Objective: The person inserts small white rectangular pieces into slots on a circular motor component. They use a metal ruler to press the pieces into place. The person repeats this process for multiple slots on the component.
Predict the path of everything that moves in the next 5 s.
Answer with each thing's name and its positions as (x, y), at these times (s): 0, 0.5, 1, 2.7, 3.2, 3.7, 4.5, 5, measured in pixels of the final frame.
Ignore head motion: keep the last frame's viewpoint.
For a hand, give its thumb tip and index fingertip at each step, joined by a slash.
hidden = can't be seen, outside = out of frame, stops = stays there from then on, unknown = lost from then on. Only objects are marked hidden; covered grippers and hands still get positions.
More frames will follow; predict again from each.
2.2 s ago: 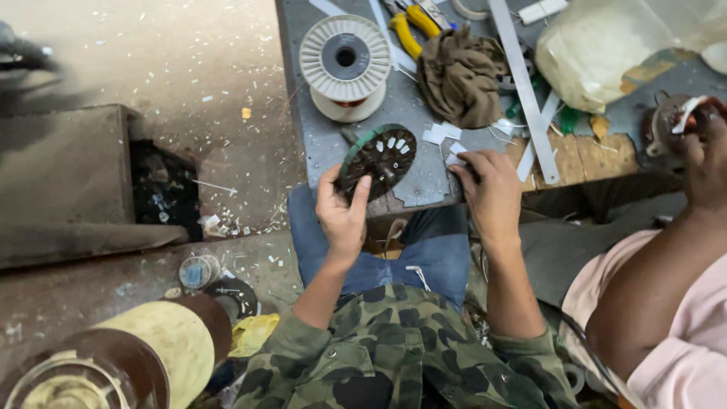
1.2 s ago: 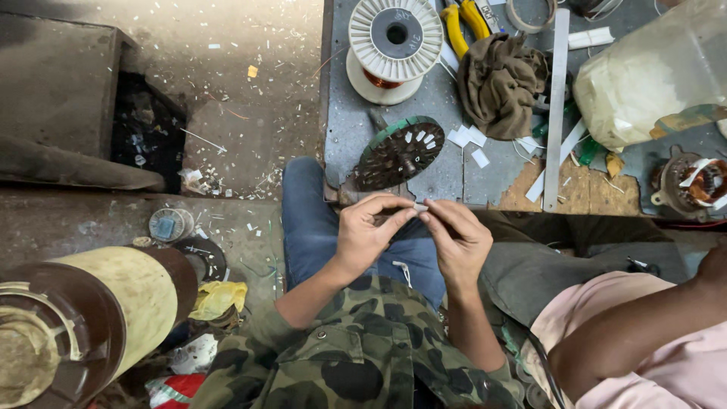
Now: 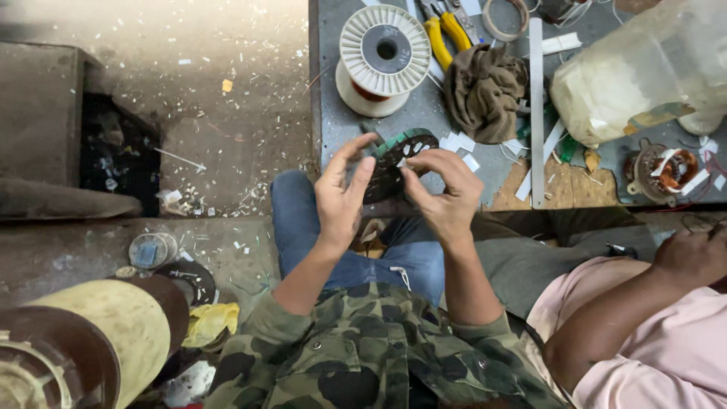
small white rectangular piece: (471, 162) (471, 162) (471, 162) (509, 239) (442, 248) (428, 264) (432, 228) (404, 176)
left hand: (368, 163)/(366, 141) (372, 165)/(377, 151) (368, 167)/(373, 151) unknown
right hand: (407, 170)/(415, 162) (395, 167)/(404, 157) (398, 171)/(405, 162) (483, 243)/(488, 231) (448, 259)/(450, 244) (446, 270)/(447, 255) (433, 243)/(437, 228) (411, 184)/(420, 175)

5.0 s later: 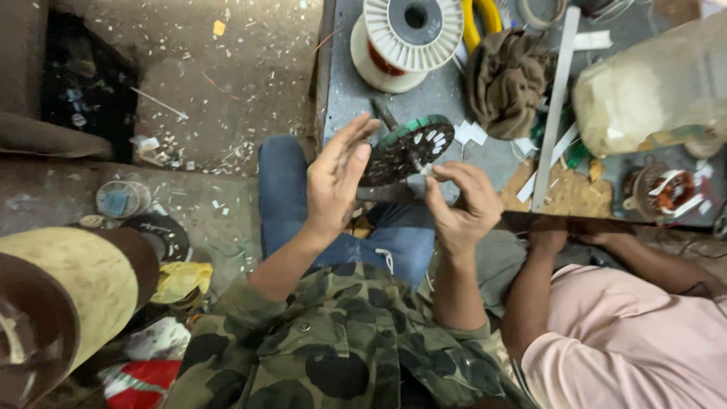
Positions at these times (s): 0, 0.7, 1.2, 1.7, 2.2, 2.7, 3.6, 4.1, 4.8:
round slotted motor stator with green rim: (406, 151) (407, 147) (408, 154) (406, 152) (406, 148) (400, 148) (391, 147) stops
small white rectangular piece: (426, 169) (399, 153) (404, 150) hidden hidden hidden hidden hidden hidden
small white rectangular piece: hidden hidden hidden hidden hidden (484, 161) (469, 169) (483, 168) (426, 206)
left hand: (367, 154)/(367, 128) (372, 147)/(384, 132) (393, 161)/(393, 130) (415, 152)/(407, 127) (407, 151)/(398, 123) (376, 158)/(369, 138) (421, 214)/(424, 200) (417, 215)/(422, 201) (407, 207)/(410, 197)
right hand: (429, 178)/(440, 170) (395, 159)/(409, 147) (442, 167)/(448, 160) (481, 148)/(487, 138) (475, 165)/(483, 157) (476, 169)/(487, 148) (479, 179)/(487, 170) (488, 176)/(495, 166) (437, 227)/(445, 209)

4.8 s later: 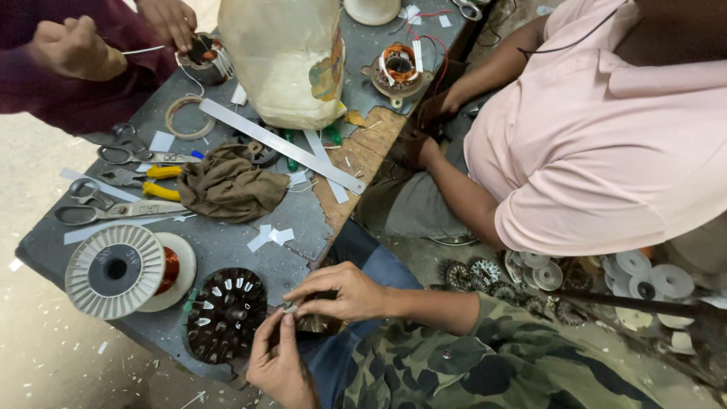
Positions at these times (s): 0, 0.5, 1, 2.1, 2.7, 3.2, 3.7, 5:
round slotted motor stator with green rim: (226, 315) (226, 315) (226, 315) (223, 307) (218, 300) (219, 299) (215, 302) (206, 328)
small white rectangular piece: (289, 307) (302, 326) (301, 343) (263, 301) (225, 317) (189, 333) (190, 328) hidden
left hand: (288, 317)/(282, 309) (298, 327)/(288, 323) (289, 337)/(277, 331) (206, 343)/(186, 334) (205, 339)/(187, 323) (208, 337)/(191, 320) (206, 336)/(182, 323) (250, 337)/(226, 342)
right hand: (304, 313)/(291, 300) (311, 322)/(298, 317) (316, 341)/(296, 334) (268, 302)/(263, 298) (195, 330)/(185, 325) (200, 331)/(192, 325) (210, 315)/(205, 307) (294, 267)/(289, 260)

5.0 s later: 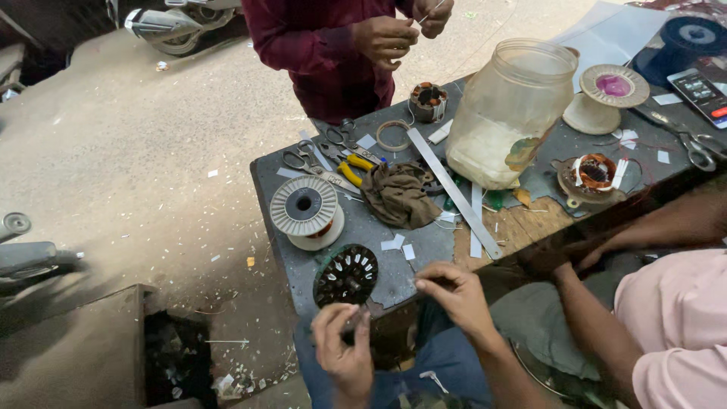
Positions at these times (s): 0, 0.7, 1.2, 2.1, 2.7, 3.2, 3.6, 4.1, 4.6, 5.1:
round slotted motor stator with green rim: (345, 277) (345, 277) (345, 277) (345, 277) (341, 285) (343, 276) (348, 279) (340, 283) (341, 283) (324, 294)
small white rectangular piece: (416, 279) (416, 321) (403, 328) (411, 316) (367, 300) (332, 285) (335, 288) (335, 283) hidden hidden
left hand: (366, 313)/(351, 304) (408, 329)/(406, 323) (398, 331)/(397, 327) (315, 311)/(285, 302) (326, 297)/(319, 281) (329, 298)/(323, 278) (333, 300)/(327, 280) (337, 298)/(318, 279) (341, 283)/(325, 267) (330, 295)/(295, 284)
right hand: (419, 286)/(418, 279) (430, 322)/(425, 312) (411, 328)/(406, 321) (414, 314)/(415, 310) (375, 298)/(376, 292) (336, 286)/(337, 279) (341, 290)/(343, 283) (381, 267)/(383, 261) (400, 259)/(401, 244) (427, 277)/(432, 270)

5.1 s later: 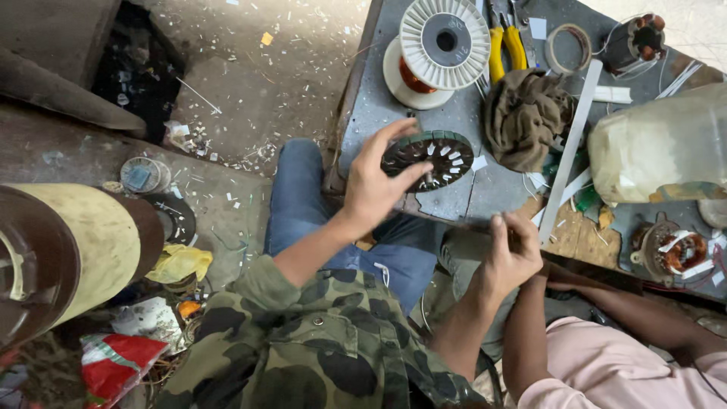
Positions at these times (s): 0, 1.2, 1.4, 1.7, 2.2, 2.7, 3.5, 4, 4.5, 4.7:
round slotted motor stator with green rim: (426, 160) (464, 189) (464, 189) (464, 189) (464, 189) (441, 171) (435, 173) (437, 173) (433, 167) (431, 167)
small white rectangular piece: hidden (461, 248) (454, 246) (447, 244) (463, 233) (459, 194) (438, 169) hidden hidden hidden
left hand: (427, 166)/(406, 125) (457, 256)/(456, 249) (449, 251)/(447, 247) (440, 245)/(439, 240) (409, 159)/(401, 127) (429, 162)/(432, 144) (421, 171)/(426, 151) (430, 175)/(429, 143) (437, 162)/(435, 136) (437, 161)/(432, 134)
right hand: (493, 219)/(505, 216) (464, 254)/(469, 244) (459, 254)/(463, 243) (445, 259)/(451, 244) (465, 238)/(477, 232) (461, 202)/(470, 195) (441, 175)/(454, 167) (487, 176)/(494, 169) (499, 179)/(498, 153) (503, 195)/(505, 170)

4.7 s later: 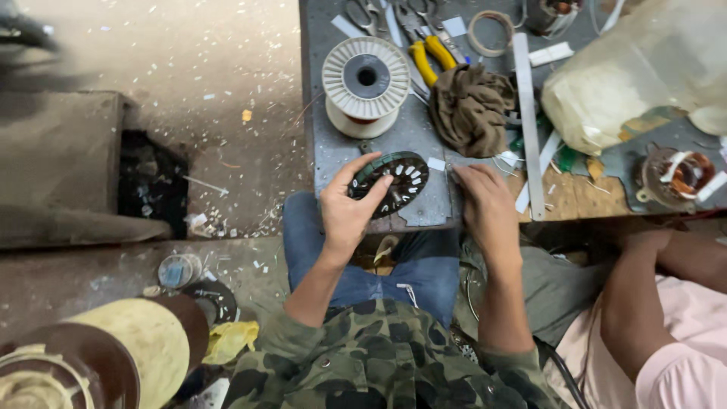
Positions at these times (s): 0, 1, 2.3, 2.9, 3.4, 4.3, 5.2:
round slotted motor stator with green rim: (386, 184) (380, 181) (380, 181) (389, 185) (367, 185) (337, 189) (337, 189)
long metal ruler: (529, 125) (529, 125) (529, 125) (537, 117) (415, 182) (374, 166) (388, 193)
small white rectangular piece: (450, 167) (416, 221) (435, 181) stops
left hand: (387, 178)/(376, 155) (399, 231)/(399, 221) (360, 226)/(355, 214) (371, 189)/(363, 172) (360, 183)/(354, 167) (334, 145)/(318, 118) (452, 141)/(473, 52)
right hand: (463, 190)/(456, 167) (417, 231)/(420, 220) (473, 182)/(482, 169) (545, 176)/(556, 159) (428, 258)/(441, 232) (422, 258)/(418, 221) (431, 271)/(419, 221)

